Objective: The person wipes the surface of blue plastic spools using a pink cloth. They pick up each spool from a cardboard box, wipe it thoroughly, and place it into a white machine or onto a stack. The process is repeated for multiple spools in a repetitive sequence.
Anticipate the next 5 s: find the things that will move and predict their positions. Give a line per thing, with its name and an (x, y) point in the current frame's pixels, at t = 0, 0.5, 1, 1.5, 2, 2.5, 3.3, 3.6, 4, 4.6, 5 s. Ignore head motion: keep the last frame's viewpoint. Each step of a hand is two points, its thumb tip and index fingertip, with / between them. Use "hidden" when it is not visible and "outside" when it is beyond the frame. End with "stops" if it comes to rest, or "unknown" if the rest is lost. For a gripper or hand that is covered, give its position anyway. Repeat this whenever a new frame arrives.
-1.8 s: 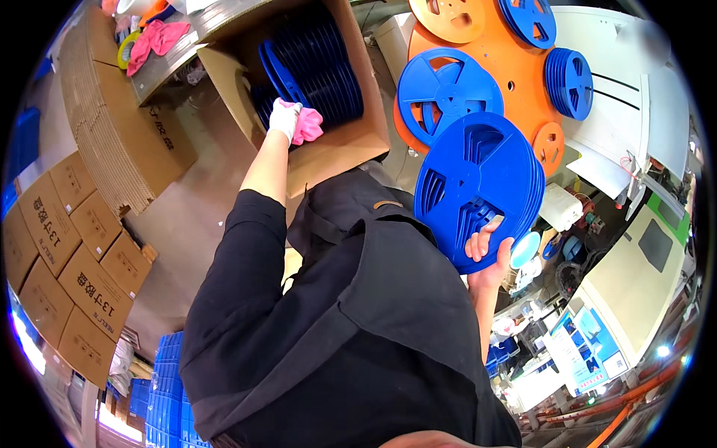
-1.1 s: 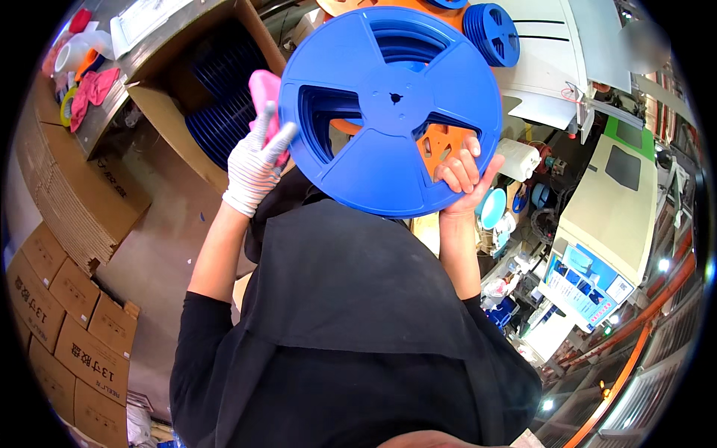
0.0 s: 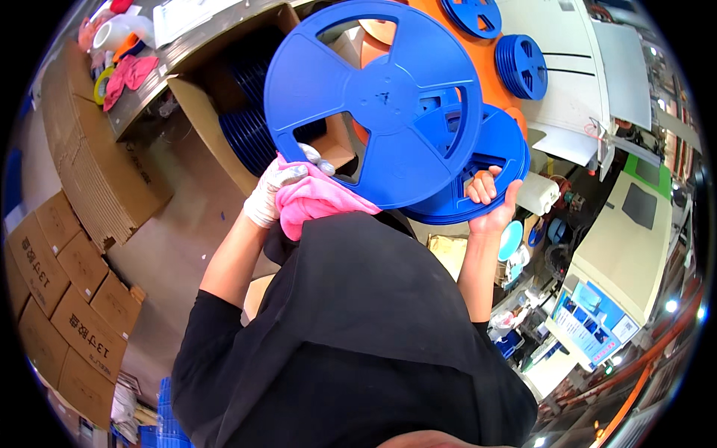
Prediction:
pink cloth: (317, 202) (306, 203) (270, 202) (264, 147) (278, 155) (325, 134) (314, 200) (303, 206) (310, 200) (306, 192) (298, 205)
blue plastic spool: (379, 101) (358, 101) (263, 111) (234, 105) hidden hidden hidden hidden hidden hidden hidden
blue plastic spool: (462, 162) (444, 159) (430, 157) (436, 162) (447, 151) (442, 136) (380, 105) (377, 106) (370, 94) (352, 81) (349, 96)
blue plastic spool: hidden hidden hidden hidden hidden hidden (472, 165) (454, 178) (448, 172) (439, 171) (434, 163)
left hand: (304, 168)/(312, 152) (291, 171)/(300, 157) (242, 176)/(244, 167) (246, 128)/(242, 128) (276, 144)/(258, 126) (333, 157)/(364, 153) (309, 167)/(318, 152) (299, 173)/(309, 157) (300, 161)/(309, 146) (292, 153)/(301, 140) (288, 173)/(297, 154)
right hand: (524, 181)/(496, 168) (512, 174)/(481, 162) (500, 169)/(472, 156) (502, 181)/(475, 168) (527, 209)/(499, 184) (539, 207)/(515, 193) (522, 177)/(488, 157) (504, 177)/(479, 166) (495, 178)/(472, 169) (487, 175)/(464, 166) (482, 165)/(458, 157)

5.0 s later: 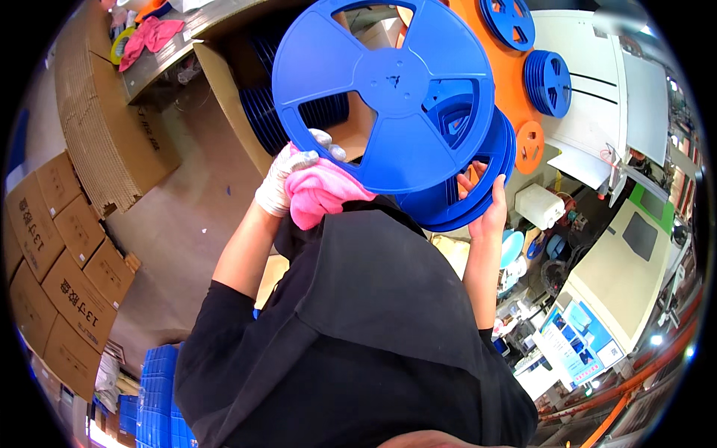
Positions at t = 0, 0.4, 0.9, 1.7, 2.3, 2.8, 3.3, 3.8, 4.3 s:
pink cloth: (320, 190) (297, 200) (280, 152) (294, 127) (379, 110) (326, 132) (501, 125) (477, 86) (508, 142)
blue plastic spool: (389, 86) (351, 88) (244, 94) hidden hidden hidden hidden hidden hidden
blue plastic spool: (457, 166) (454, 156) (447, 160) (453, 152) (442, 120) (451, 130) (413, 145) (433, 152) (411, 142)
left hand: (315, 155)/(325, 137) (286, 167)/(294, 148) (261, 129)/(257, 128) (290, 115)/(272, 102) (340, 142)/(369, 128) (324, 118)/(322, 87) (500, 187)/(533, 185) (490, 122)/(521, 115) (491, 181)/(519, 171)
right hand: (504, 175)/(481, 162) (504, 170)/(481, 158) (499, 180)/(475, 167) (507, 194)/(482, 173) (534, 189)/(508, 161) (539, 205)/(513, 176) (517, 212)/(479, 204) (522, 222)/(478, 219) (520, 214)/(479, 212)

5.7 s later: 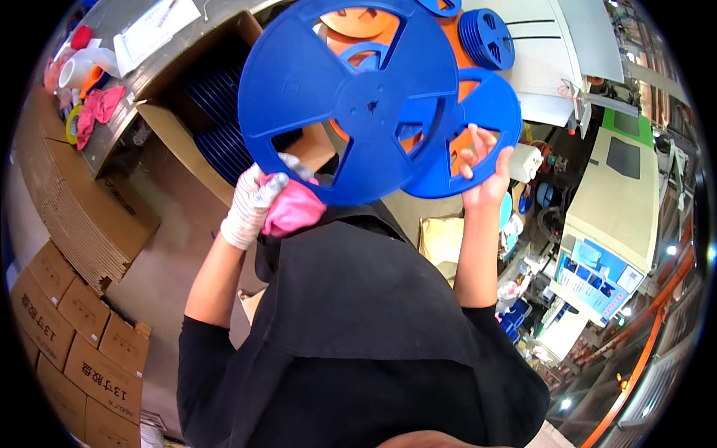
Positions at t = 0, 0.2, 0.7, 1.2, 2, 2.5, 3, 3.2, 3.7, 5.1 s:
pink cloth: (292, 207) (287, 214) (280, 218) (241, 189) (254, 188) (251, 152) (277, 133) (331, 150) (289, 162) (298, 218)
blue plastic spool: (361, 103) (352, 110) (328, 105) (200, 143) hidden hidden hidden hidden hidden hidden
blue plastic spool: (454, 129) (446, 137) (430, 138) (407, 147) (410, 135) (396, 122) (399, 120) (402, 121) (404, 118) (354, 124)
left hand: (287, 174)/(294, 160) (277, 183)/(284, 171) (265, 182)/(275, 170) (217, 168)/(213, 166) (244, 174)/(235, 169) (243, 146)/(224, 126) (298, 163)/(322, 143) (307, 168)/(331, 150) (307, 167)/(325, 152) (286, 184)/(295, 177)
right hand: (514, 147)/(483, 129) (508, 154)/(478, 139) (498, 148)/(466, 135) (483, 155)/(452, 145) (493, 173)/(465, 151) (498, 168)/(475, 156) (499, 167)/(472, 154) (504, 169)/(477, 156) (504, 165)/(483, 158) unknown

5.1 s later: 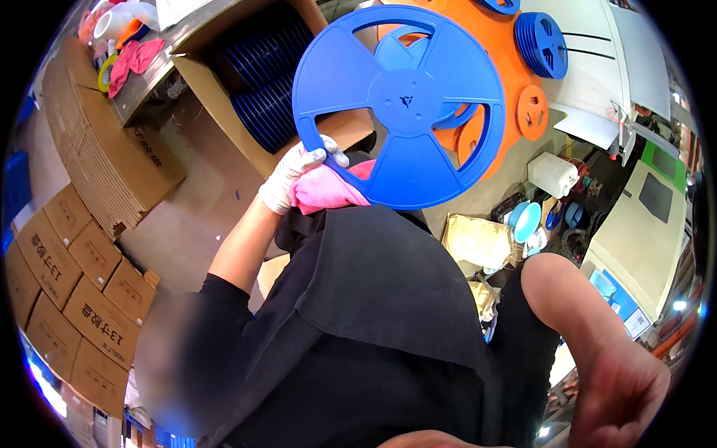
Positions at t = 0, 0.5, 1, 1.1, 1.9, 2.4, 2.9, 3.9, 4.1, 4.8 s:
pink cloth: (329, 188) (319, 184) (315, 184) (317, 185) (331, 71) (413, 47) (283, 61) (258, 157) (260, 132) (281, 168)
blue plastic spool: (403, 103) (383, 90) (378, 88) (379, 91) (384, 109) (379, 116) (380, 105) (232, 106) (228, 89) hidden
left hand: (323, 151)/(333, 146) (309, 148)/(317, 140) (305, 151)/(314, 143) (304, 152)/(312, 144) (345, 83)/(344, 61) (449, 66)/(457, 57) (277, 17)/(271, 3) (242, 126)/(241, 123) (241, 104)/(237, 104) (277, 153)/(268, 146)

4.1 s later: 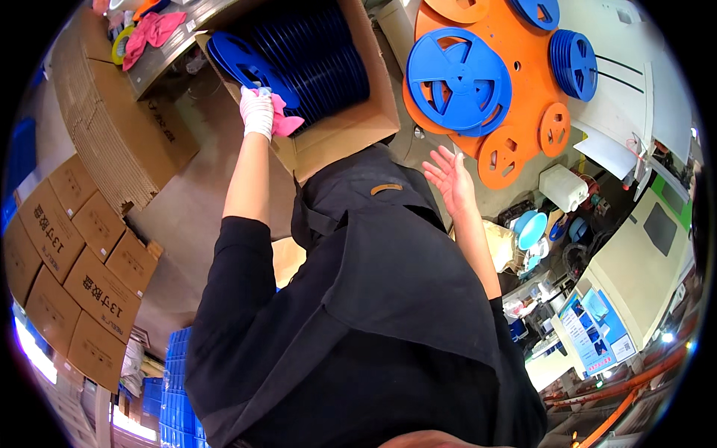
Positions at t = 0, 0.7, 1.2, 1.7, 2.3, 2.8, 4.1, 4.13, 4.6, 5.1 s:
pink cloth: (282, 118) (299, 154) (289, 180) (284, 184) (316, 119) (379, 201) (362, 236) (355, 237) (355, 204) (311, 147)
small stack of blue spool flanges: (457, 81) (457, 81) (457, 81) (474, 85) (468, 270) (421, 311) (396, 266) (398, 266) (403, 274) hidden
left hand: (265, 87)/(260, 87) (297, 139)/(288, 130) (293, 192)/(287, 185) (290, 194)/(283, 186) (328, 120)/(326, 117) (380, 207)/(383, 200) (364, 240)/(363, 232) (360, 238)/(359, 230) (346, 216)/(345, 204) (311, 156)/(304, 152)
right hand: (462, 152)/(441, 148) (446, 150)/(435, 149) (412, 112)/(419, 104) (427, 110)/(433, 96) (428, 266)/(422, 257) (399, 301)/(394, 298) (373, 254)/(379, 260) (372, 256)/(379, 261) (389, 245)/(393, 245) (451, 120)/(453, 116)

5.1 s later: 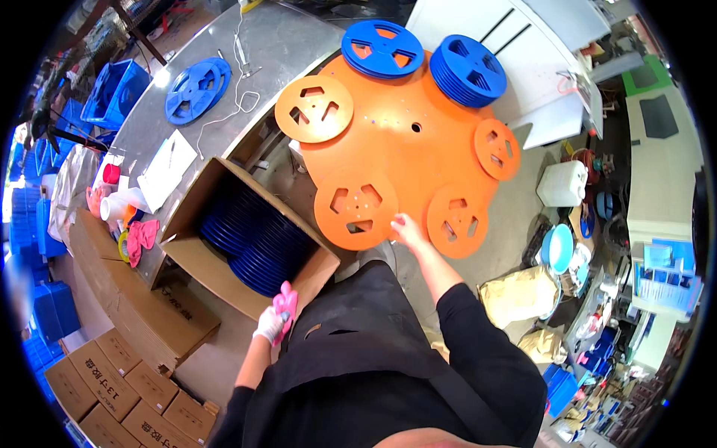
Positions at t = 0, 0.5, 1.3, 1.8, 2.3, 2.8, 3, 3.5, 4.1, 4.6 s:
pink cloth: (286, 305) (323, 340) (293, 298) (248, 261) (263, 233) (270, 231) (278, 233) (314, 260) (363, 198) (301, 198)
stack of blue plastic spools: (382, 48) (382, 48) (373, 116) (327, 227) (354, 239) (368, 238) (365, 246) (364, 246) (331, 296) (331, 284)
left hand: (287, 312)/(283, 310) (329, 339)/(323, 337) (293, 299)/(290, 291) (245, 269)/(241, 260) (263, 245)/(257, 232) (270, 242)/(266, 227) (281, 243)/(274, 224) (324, 284)/(325, 258) (402, 234)/(418, 208) (296, 216)/(299, 202)
right hand: (390, 222)/(394, 216) (405, 92)/(409, 71) (464, 124)/(449, 136) (459, 221)/(439, 237) (491, 251)/(469, 263) (497, 254)/(475, 267) (493, 253)/(467, 267) (492, 248)/(464, 263) (442, 290)/(418, 307) (463, 281)/(439, 297)

